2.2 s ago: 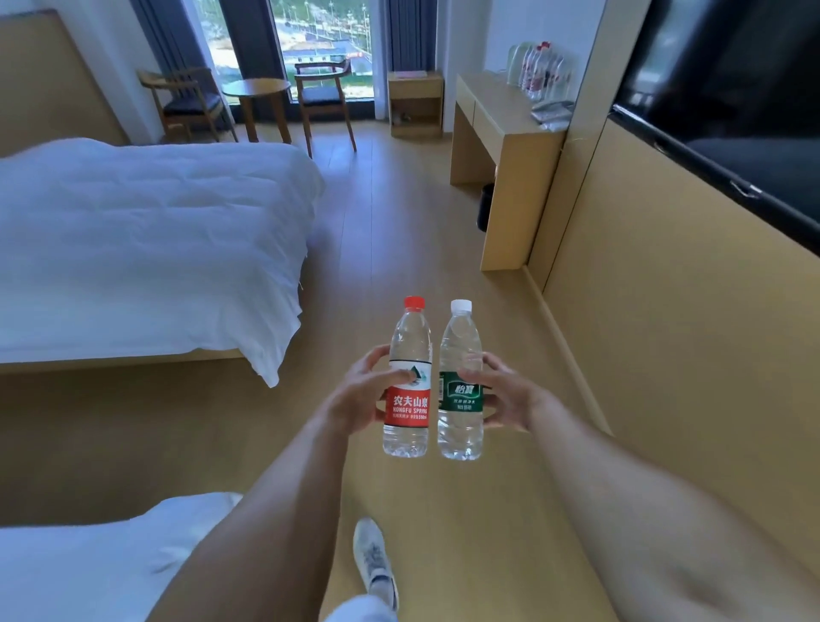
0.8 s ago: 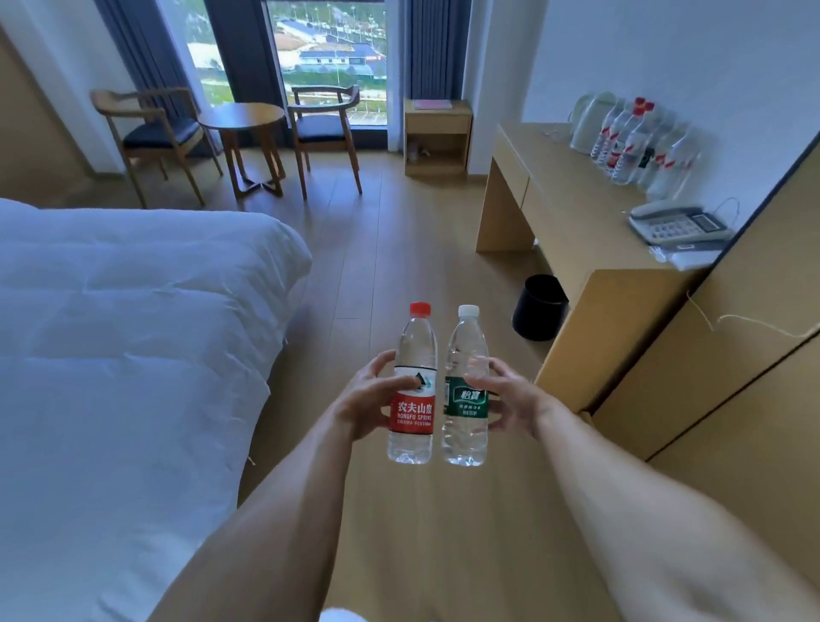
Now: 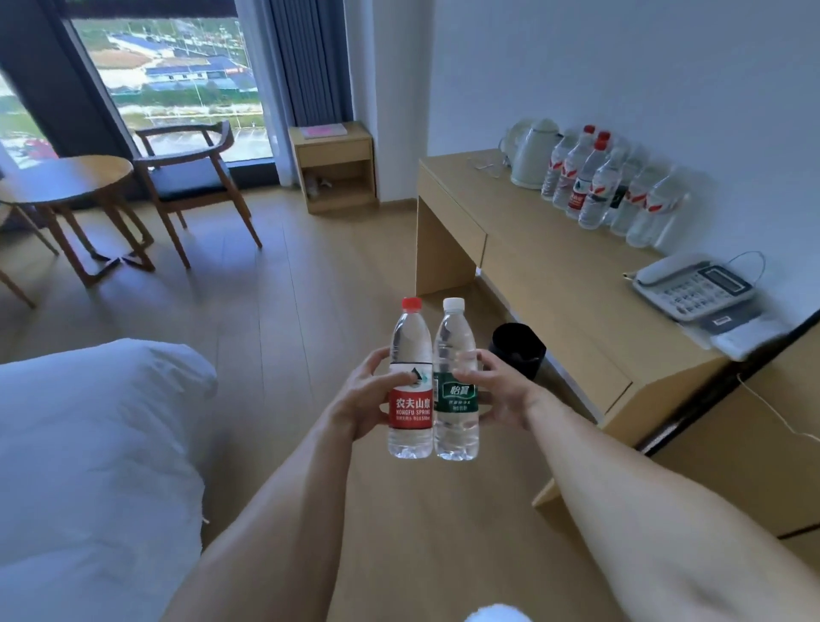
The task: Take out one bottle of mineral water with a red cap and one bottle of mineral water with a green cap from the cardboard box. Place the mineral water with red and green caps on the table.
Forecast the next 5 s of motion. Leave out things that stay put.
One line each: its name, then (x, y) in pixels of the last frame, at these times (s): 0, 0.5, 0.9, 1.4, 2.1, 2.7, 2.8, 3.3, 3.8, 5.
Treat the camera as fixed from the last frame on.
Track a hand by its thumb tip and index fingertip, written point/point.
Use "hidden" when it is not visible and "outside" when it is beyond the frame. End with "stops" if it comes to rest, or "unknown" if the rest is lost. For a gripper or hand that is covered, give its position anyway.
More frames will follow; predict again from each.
red-capped water bottle with red label: (411, 382) (432, 273) (472, 210) (550, 189) (581, 200) (578, 203) (577, 199) (576, 186) (594, 186) (611, 180)
water bottle with green label: (456, 382) (463, 269) (498, 212) (570, 190) (598, 203) (597, 208) (596, 203) (594, 194) (594, 199) (611, 190)
left hand: (417, 384)/(407, 355) (437, 270)/(433, 255) (476, 206)/(475, 197) (547, 194)/(558, 184) (565, 209)/(591, 195) (565, 208)/(592, 198) (570, 204)/(597, 192) (590, 182)/(606, 170) (615, 178)/(629, 168) (632, 167)/(643, 160)
right hand: (449, 380)/(452, 363) (459, 264)/(463, 263) (496, 209)/(501, 208) (568, 193)/(584, 192) (584, 224)/(617, 209) (584, 225)/(614, 212) (583, 218)/(615, 203) (589, 203)/(612, 189) (592, 204)/(621, 196) (611, 201)/(632, 183)

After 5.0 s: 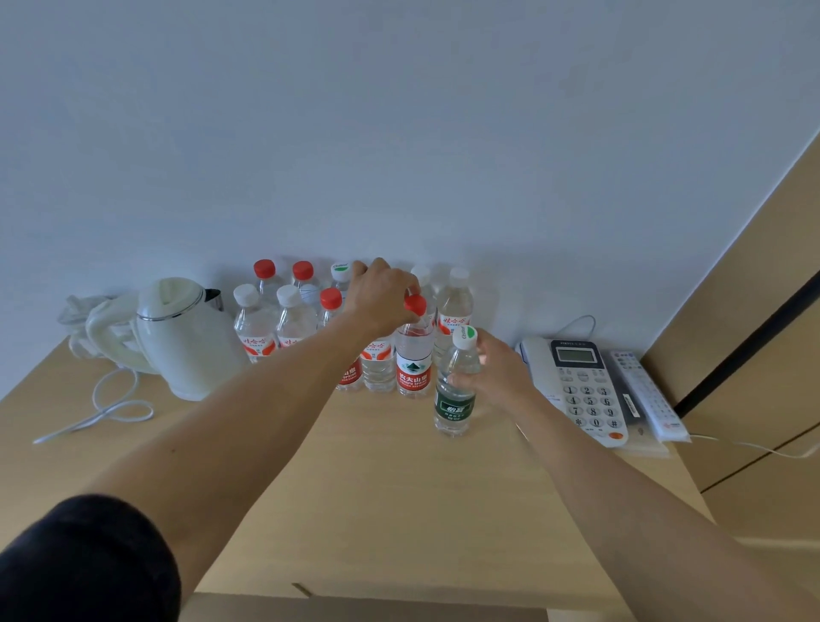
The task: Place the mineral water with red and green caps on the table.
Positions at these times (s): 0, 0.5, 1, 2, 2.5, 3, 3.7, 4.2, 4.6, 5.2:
water bottle with green label: (457, 383) (457, 386) (455, 355) (456, 347) stops
left hand: (416, 310)/(414, 289) (418, 312)/(419, 290) (419, 311)/(419, 291) (419, 311)/(419, 290) (418, 311)/(419, 290) (416, 311)/(419, 287) (348, 253)/(343, 233) (386, 280)/(380, 252) (531, 341)/(536, 309) outside
right hand: (447, 381)/(454, 343) (448, 386)/(456, 348) (449, 352)/(461, 317) (454, 345)/(468, 315) (452, 346)/(468, 316) (453, 346)/(469, 314) (472, 278)/(474, 252) (466, 300)/(473, 267) (585, 382)/(604, 340) outside

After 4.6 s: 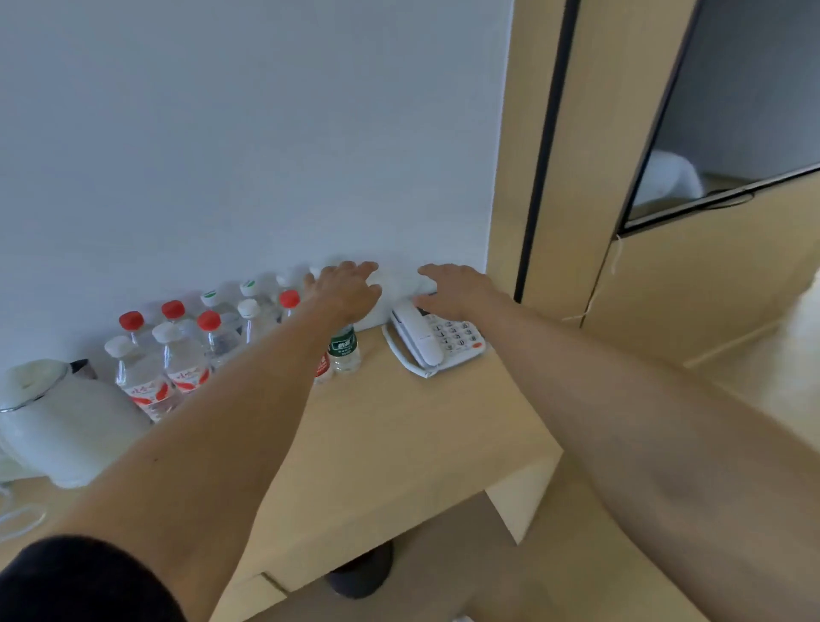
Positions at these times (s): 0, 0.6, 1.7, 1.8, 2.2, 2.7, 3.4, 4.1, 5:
left hand: (373, 284)/(372, 264) (735, 478)/(732, 439) outside outside outside outside outside outside outside
right hand: (416, 296)/(421, 268) (786, 542)/(819, 504) outside outside outside outside outside outside outside

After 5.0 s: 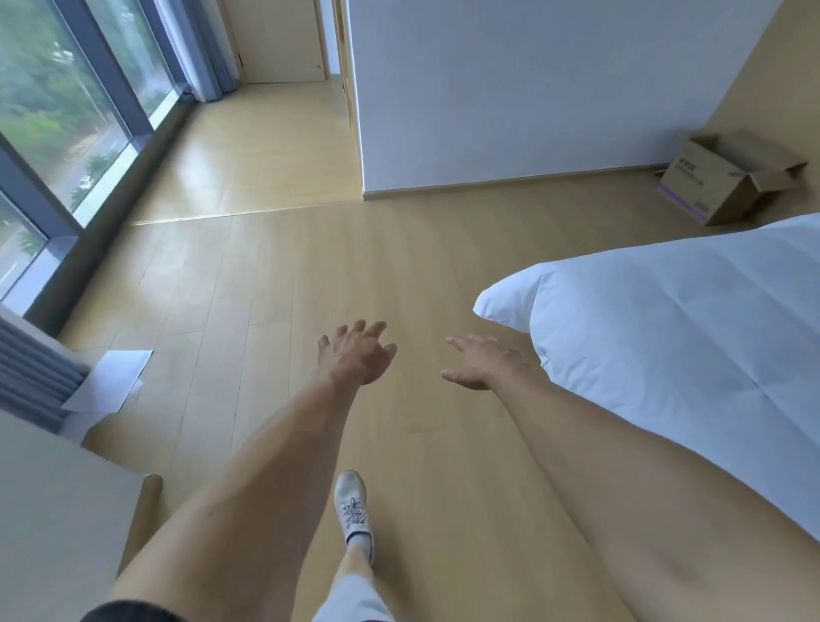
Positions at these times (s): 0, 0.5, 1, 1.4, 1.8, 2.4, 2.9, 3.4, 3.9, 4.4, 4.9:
left hand: (391, 343)/(382, 321) (396, 218)/(396, 210) (418, 163)/(418, 160) (441, 127)/(440, 126) (483, 109)/(485, 109) (555, 92)/(561, 92) (610, 76)/(615, 76) (654, 72)/(659, 74) (697, 74)/(702, 78) (729, 77)/(734, 80) (744, 101)/(746, 104)
right hand: (443, 370)/(450, 336) (436, 233)/(450, 217) (450, 180)/(462, 172) (466, 146)/(477, 143) (506, 122)/(518, 120) (567, 108)/(583, 110) (623, 95)/(636, 97) (669, 82)/(685, 84) (708, 84)/(722, 87) (741, 89)/(750, 96) (754, 108)/(764, 115)

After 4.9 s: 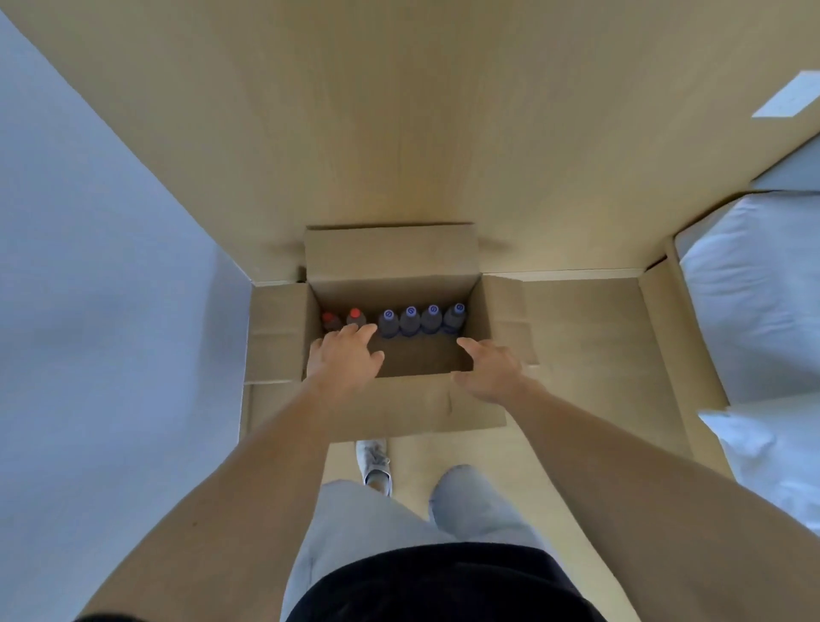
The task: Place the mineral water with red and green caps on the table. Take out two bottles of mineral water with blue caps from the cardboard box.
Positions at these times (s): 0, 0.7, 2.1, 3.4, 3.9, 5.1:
blue-capped Ganten water bottle: (388, 324) (388, 324) (387, 334) (442, 238) (533, 254) outside
blue-capped Ganten water bottle: (410, 322) (410, 322) (409, 339) (491, 241) (581, 292) outside
left hand: (380, 352)/(372, 326) (388, 335)/(382, 312) (387, 344)/(383, 322) (455, 227)/(444, 236) (551, 252)/(547, 253) outside
right hand: (450, 371)/(460, 338) (415, 337)/(421, 316) (407, 352)/(410, 329) (481, 223)/(476, 238) (583, 266)/(580, 280) outside

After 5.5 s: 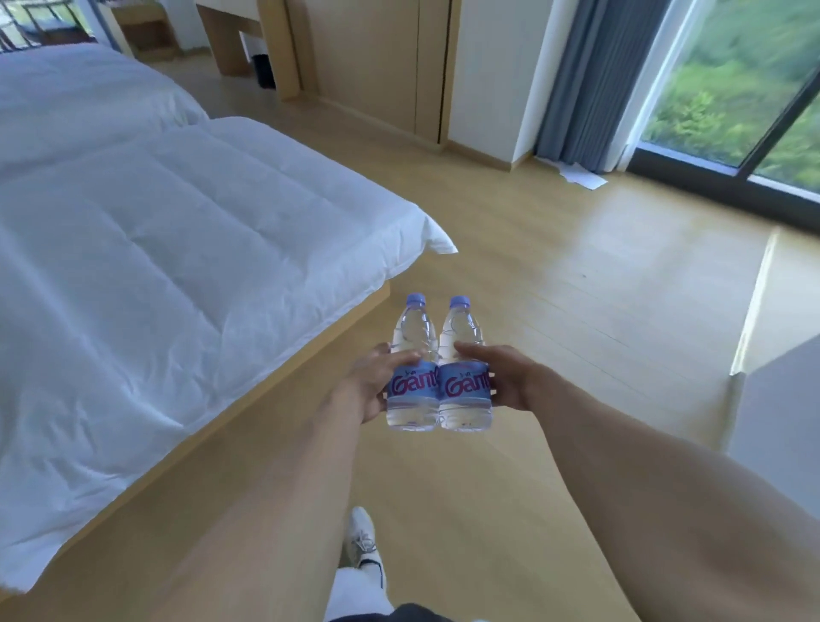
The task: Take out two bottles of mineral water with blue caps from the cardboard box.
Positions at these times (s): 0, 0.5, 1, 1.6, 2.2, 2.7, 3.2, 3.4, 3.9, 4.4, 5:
blue-capped Ganten water bottle: (414, 365) (441, 257) (497, 201) (534, 147) (500, 102) (472, 80) (443, 58) (422, 58) (374, 38) (344, 25) (303, 20)
blue-capped Ganten water bottle: (463, 367) (478, 262) (528, 211) (559, 155) (521, 102) (489, 81) (455, 61) (435, 58) (386, 41) (354, 33) (313, 24)
left hand: (425, 355)/(412, 354) (449, 247)/(448, 256) (510, 192)/(501, 197) (547, 137)/(536, 145) (508, 94)/(499, 102) (479, 71)/(472, 78) (448, 50)/(440, 59) (427, 50)/(419, 58) (378, 32)/(372, 38) (348, 18)/(341, 27) (306, 14)/(301, 21)
right hand: (450, 349)/(453, 359) (470, 243)/(473, 262) (523, 195)/(522, 210) (555, 143)/(554, 155) (516, 94)/(517, 104) (484, 73)/(485, 81) (451, 54)/(451, 63) (430, 52)/(430, 60) (383, 36)/(382, 42) (350, 29)/(350, 33) (309, 18)/(310, 25)

